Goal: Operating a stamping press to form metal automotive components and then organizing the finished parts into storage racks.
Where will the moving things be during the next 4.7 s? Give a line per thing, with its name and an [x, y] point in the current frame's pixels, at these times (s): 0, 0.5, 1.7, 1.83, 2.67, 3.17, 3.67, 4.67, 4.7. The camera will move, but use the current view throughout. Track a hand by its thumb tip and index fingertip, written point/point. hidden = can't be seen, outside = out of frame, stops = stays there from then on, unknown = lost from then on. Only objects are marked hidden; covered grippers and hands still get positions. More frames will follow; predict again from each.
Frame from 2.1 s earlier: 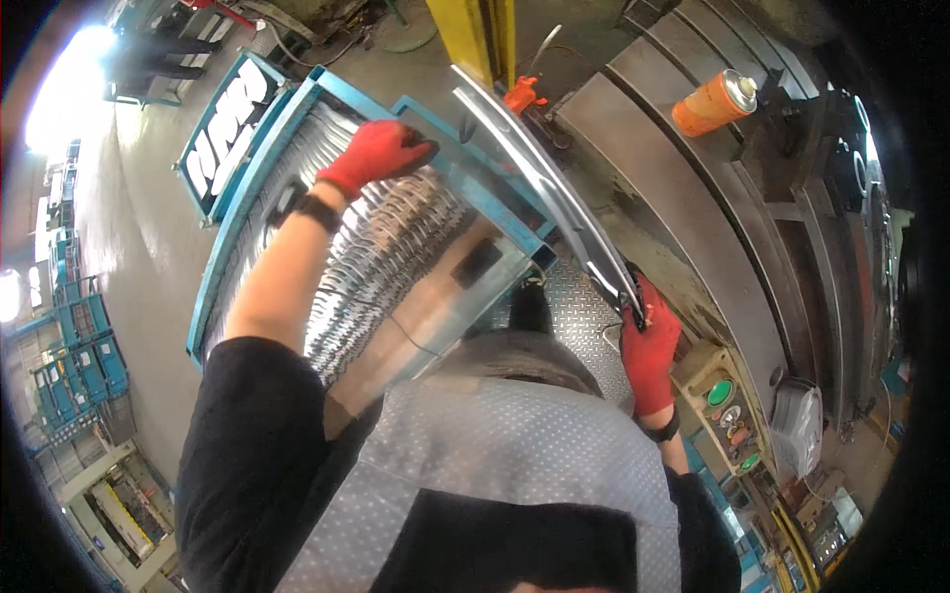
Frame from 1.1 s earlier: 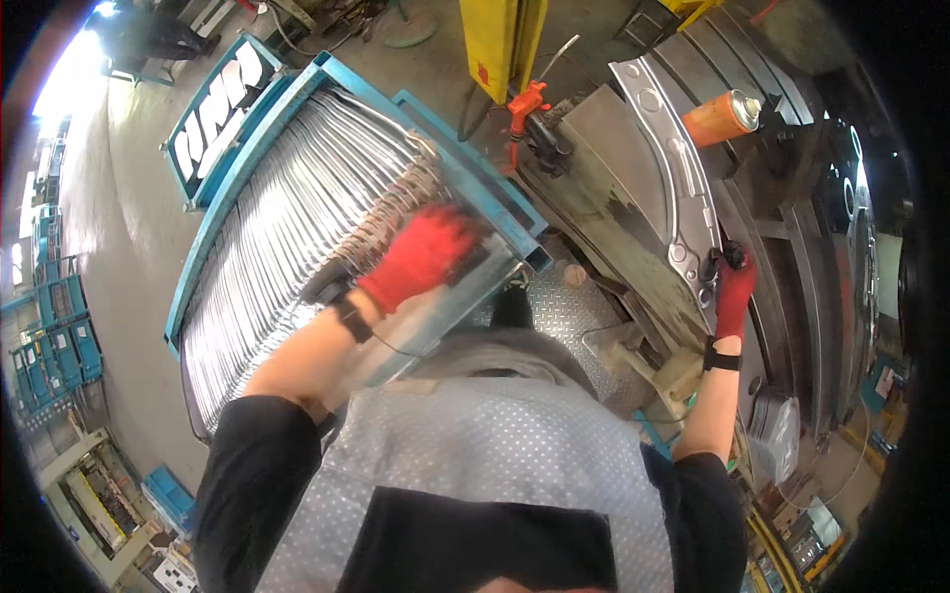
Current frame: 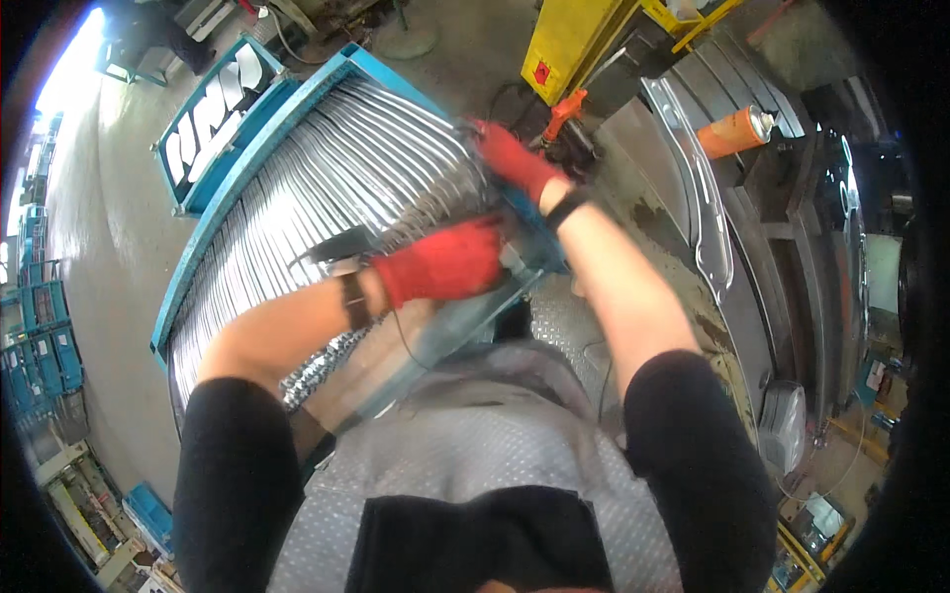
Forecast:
curved stamped metal part: [698, 178] [698, 178] [698, 178] [692, 166] [492, 186] [513, 166] [467, 266] [401, 185] [409, 188]
left hand: [483, 277]/[483, 269] [440, 132]/[435, 113] [371, 163]/[369, 148] [383, 162]/[381, 147] [391, 166]/[386, 158] [391, 174]/[391, 165] [390, 174]/[389, 163] [383, 169]/[384, 134] [381, 169]/[382, 133]
right hand: [464, 136]/[454, 124] [468, 161]/[466, 139] [596, 186]/[624, 155] [704, 220]/[740, 212] [525, 339]/[525, 314] [531, 274]/[538, 262] [581, 381]/[576, 354] [452, 250]/[446, 206] [456, 263]/[452, 217]

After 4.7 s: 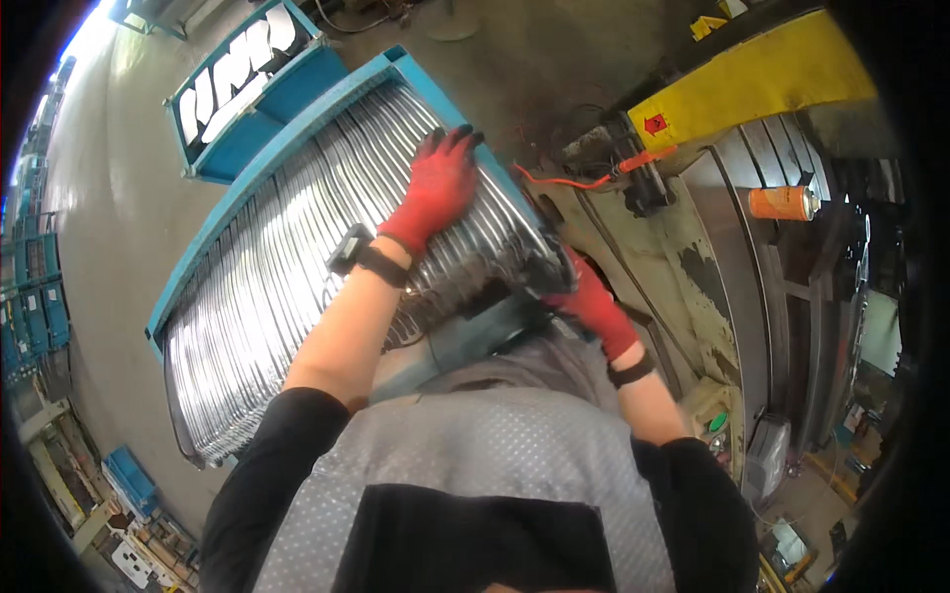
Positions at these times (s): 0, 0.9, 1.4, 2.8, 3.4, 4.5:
curved stamped metal part: [506, 202] [480, 145] [477, 149] stops
left hand: [470, 170]/[479, 133] [493, 210]/[463, 163] [523, 238]/[477, 160] [338, 382]/[284, 352] [332, 396]/[288, 378] [220, 449]/[224, 441]
right hand: [537, 285]/[538, 237] [504, 196]/[523, 174] [507, 200]/[522, 182] [552, 190]/[589, 166] [579, 289]/[604, 251] [567, 298]/[582, 262]

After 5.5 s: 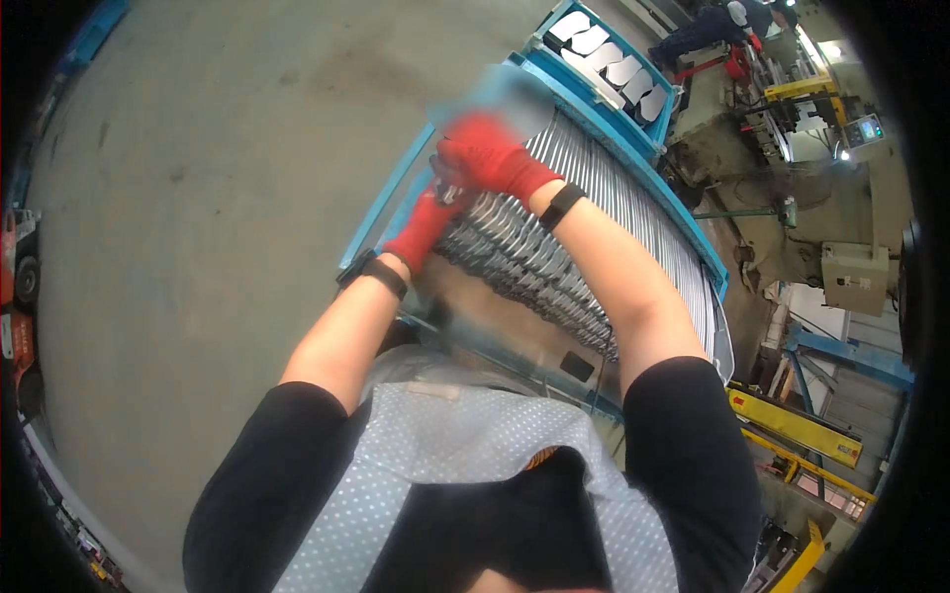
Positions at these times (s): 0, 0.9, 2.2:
left hand: [468, 201]/[447, 173] [466, 214]/[477, 212] [455, 252]/[471, 232]
right hand: [445, 167]/[456, 151] [435, 155]/[446, 142] [429, 196]/[429, 171]

